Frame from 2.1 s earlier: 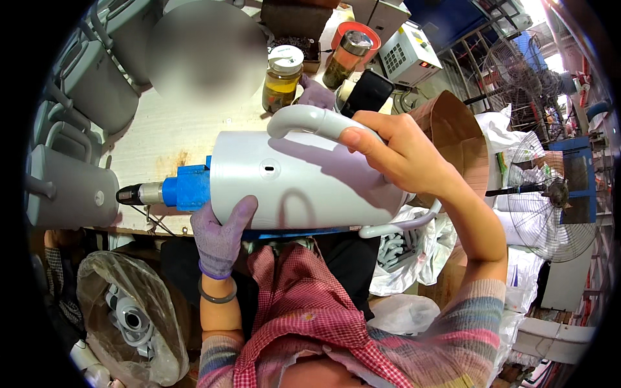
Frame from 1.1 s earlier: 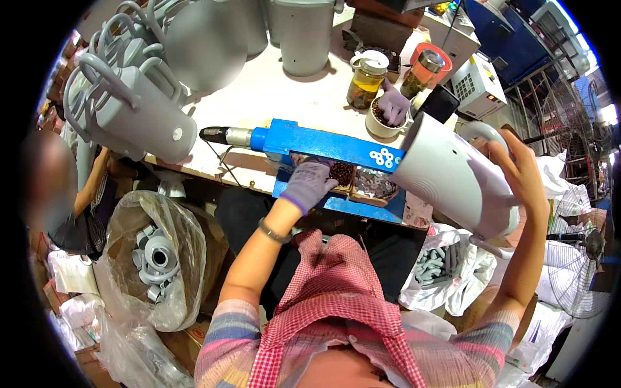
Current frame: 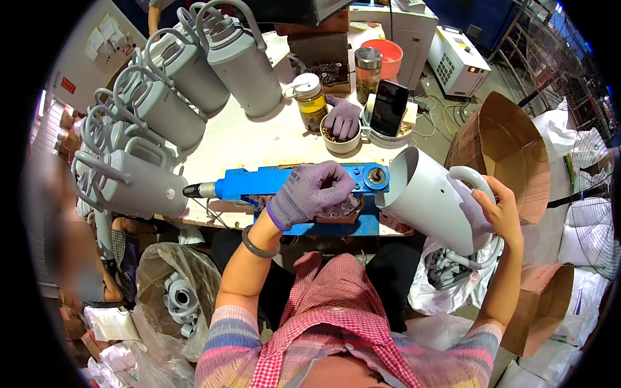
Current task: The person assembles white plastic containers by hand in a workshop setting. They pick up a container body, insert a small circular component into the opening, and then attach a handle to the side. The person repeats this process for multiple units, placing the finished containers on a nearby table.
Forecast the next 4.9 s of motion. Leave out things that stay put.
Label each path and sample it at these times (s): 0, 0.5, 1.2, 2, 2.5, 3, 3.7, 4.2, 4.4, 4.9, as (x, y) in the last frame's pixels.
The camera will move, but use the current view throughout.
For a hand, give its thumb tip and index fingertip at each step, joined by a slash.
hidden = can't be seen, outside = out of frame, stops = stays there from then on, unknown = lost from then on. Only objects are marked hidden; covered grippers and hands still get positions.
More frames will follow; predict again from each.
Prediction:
light grey plastic flask body: (434, 202) (435, 199) (432, 193) (435, 212) (439, 207) (415, 176) (397, 181) (392, 181) (392, 182) (380, 173)
curved grey plastic side handle: (476, 179) (479, 180) (479, 168) (483, 190) (482, 188) (438, 137) (409, 159) (407, 159) (406, 159) (402, 154)
left hand: (347, 189)/(346, 185) (375, 173)/(378, 160) (355, 190)/(352, 172) (299, 190)/(297, 181) (376, 177)/(379, 163) (337, 178)/(337, 151) (355, 176)/(357, 185) (358, 179)/(362, 186) (357, 178)/(362, 184) (353, 197)/(353, 185)
right hand: (476, 193)/(475, 182) (477, 194)/(476, 184) (482, 181)/(481, 176) (484, 200)/(483, 198) (481, 199)/(483, 192) (437, 149)/(445, 145) (396, 159)/(429, 162) (395, 164)/(428, 163) (395, 164)/(428, 162) (389, 149)/(420, 155)

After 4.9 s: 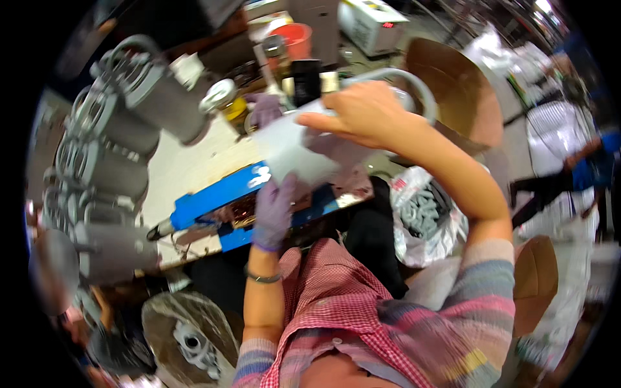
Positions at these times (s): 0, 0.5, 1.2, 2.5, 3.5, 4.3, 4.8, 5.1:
light grey plastic flask body: (315, 147) (446, 277) (345, 238) (196, 334) (140, 334) (112, 271) (117, 261) (116, 244)
light grey plastic flask body: (116, 167) (116, 167) (116, 167) (116, 167) (116, 167) (116, 167) (112, 180) (154, 101)
curved grey plastic side handle: (330, 121) (467, 208) (313, 167) (182, 278) (127, 268) (107, 226) (112, 217) (91, 188)
round grey plastic base cap: hidden hidden (453, 314) (229, 233) (183, 327) (147, 278) (150, 266) (152, 260)
left hand: (297, 180)/(296, 169) (345, 240)/(352, 234) (282, 257)/(272, 239) outside/(161, 383) (109, 316)/(98, 312) (79, 252)/(69, 251) (154, 260)/(136, 290) (145, 244)/(130, 274)
right hand: (314, 121)/(350, 116) (491, 199)/(473, 208) (467, 319)/(465, 319) (267, 208)/(258, 196) (70, 276)/(57, 224) (104, 174)/(98, 153) (92, 178)/(92, 155) (127, 2)/outside

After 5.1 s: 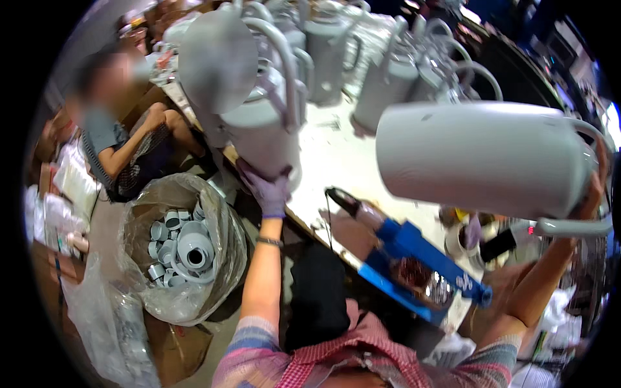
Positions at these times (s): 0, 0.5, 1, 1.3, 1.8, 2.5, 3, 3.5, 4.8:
light grey plastic flask body: (264, 131) (279, 149) stops
light grey plastic flask body: (480, 160) (537, 297) (484, 338) (471, 333) (463, 335) (465, 335) (462, 338) (460, 340) (457, 280)
curved grey plastic side handle: (307, 68) (299, 105) stops
left hand: (285, 169)/(235, 162) (413, 273)/(410, 265) (413, 273)/(409, 266) (479, 292)/(480, 285) (487, 292)/(487, 286) (486, 295)/(488, 282) (458, 289)/(469, 284) (488, 293)/(493, 285) (424, 262)/(414, 263)
right hand: (579, 165)/(579, 143) (540, 357)/(545, 349) (492, 380)/(494, 375) (483, 379)/(486, 375) (486, 379)/(489, 373) (494, 376)/(494, 366) (491, 380)/(490, 370) (489, 382)/(489, 373) (497, 308)/(496, 296)

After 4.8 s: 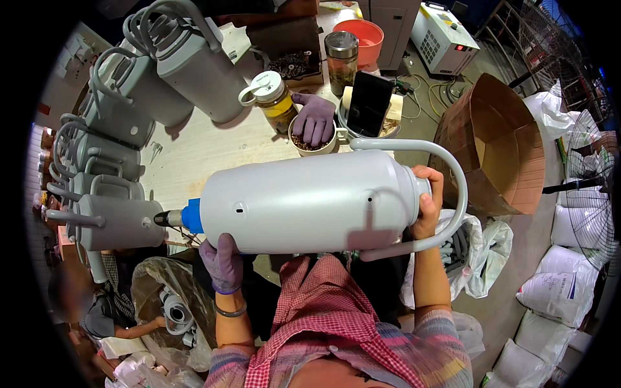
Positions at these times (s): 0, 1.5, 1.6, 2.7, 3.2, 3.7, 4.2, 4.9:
light grey plastic flask body: (310, 204) (303, 202) (299, 204) (255, 191) (270, 178) (294, 189) (293, 207) (286, 205)
curved grey plastic side handle: hidden hidden hidden (446, 247) (469, 288) (484, 276) (282, 112) (267, 140)
left hand: (220, 231)/(230, 229) (213, 237)/(206, 223) (208, 236)/(201, 221) (181, 228)/(188, 210) (193, 214)/(195, 200) (216, 212)/(212, 197) (236, 222)/(234, 210) (240, 225)/(237, 211)
right hand: (423, 196)/(418, 173) (413, 216)/(418, 172) (435, 217)/(440, 183) (439, 250)/(441, 250) (459, 294)/(467, 292) (468, 292)/(478, 286) (331, 146)/(317, 137) (286, 155)/(296, 154)

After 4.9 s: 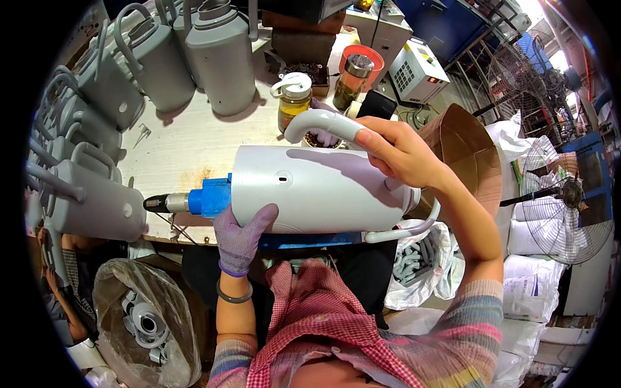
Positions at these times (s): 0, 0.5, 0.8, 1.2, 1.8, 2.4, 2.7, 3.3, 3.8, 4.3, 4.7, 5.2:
light grey plastic flask body: (318, 189) (315, 191) (317, 199) (403, 202) (418, 207) (411, 220) (414, 221) (414, 218) (411, 220) (417, 228) (421, 223) (424, 197)
curved grey plastic side handle: (332, 123) (331, 144) (320, 145) (429, 139) (464, 171) (463, 190) (460, 200) (451, 201) (453, 203) (462, 216) (458, 210) (444, 159)
left hand: (272, 206)/(261, 195) (273, 209)/(263, 199) (280, 208)/(274, 196) (265, 212)/(261, 207) (285, 203)/(279, 196) (273, 209)/(266, 202) (329, 223)/(324, 201) (385, 185)/(383, 164) (348, 193)/(345, 152) (330, 211)/(336, 201) (380, 191)/(384, 177) (360, 189)/(359, 166)
right hand: (358, 135)/(348, 141) (355, 159)/(346, 147) (337, 162)/(333, 143) (432, 143)/(427, 134) (472, 182)/(470, 168) (462, 203)/(460, 193) (456, 212)/(457, 200) (449, 211)/(450, 202) (449, 211)/(450, 206) (457, 223)/(459, 219) (455, 217)/(458, 215) (447, 163)/(442, 164)

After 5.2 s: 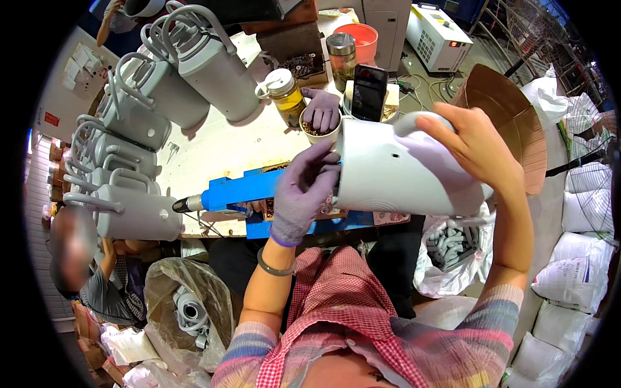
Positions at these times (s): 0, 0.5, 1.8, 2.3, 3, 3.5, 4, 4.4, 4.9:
light grey plastic flask body: (409, 170) (379, 163) (370, 170) (378, 172) (431, 243) (372, 284) (359, 263) (328, 262) (277, 297)
curved grey plastic side handle: (427, 120) (387, 124) (388, 153) (388, 150) (523, 237) (385, 217) (352, 188) (313, 190) (235, 236)
round grey plastic base cap: hidden hidden hidden hidden hidden hidden (426, 365) (481, 316) (363, 307)
left hand: (334, 169)/(333, 146) (336, 167)/(345, 175) (343, 172)/(353, 181) (345, 170)/(353, 178) (343, 261)/(353, 243) (319, 270)/(321, 258) (285, 256)/(288, 246) (247, 266)/(251, 253) (200, 282)/(214, 275)
right hand: (427, 124)/(432, 127) (378, 128)/(405, 131) (381, 162)/(409, 151) (377, 156)/(406, 149) (533, 218)/(512, 231) (482, 346)/(484, 347) (428, 360)/(440, 360) (473, 348)/(491, 323) (353, 352)/(364, 318)

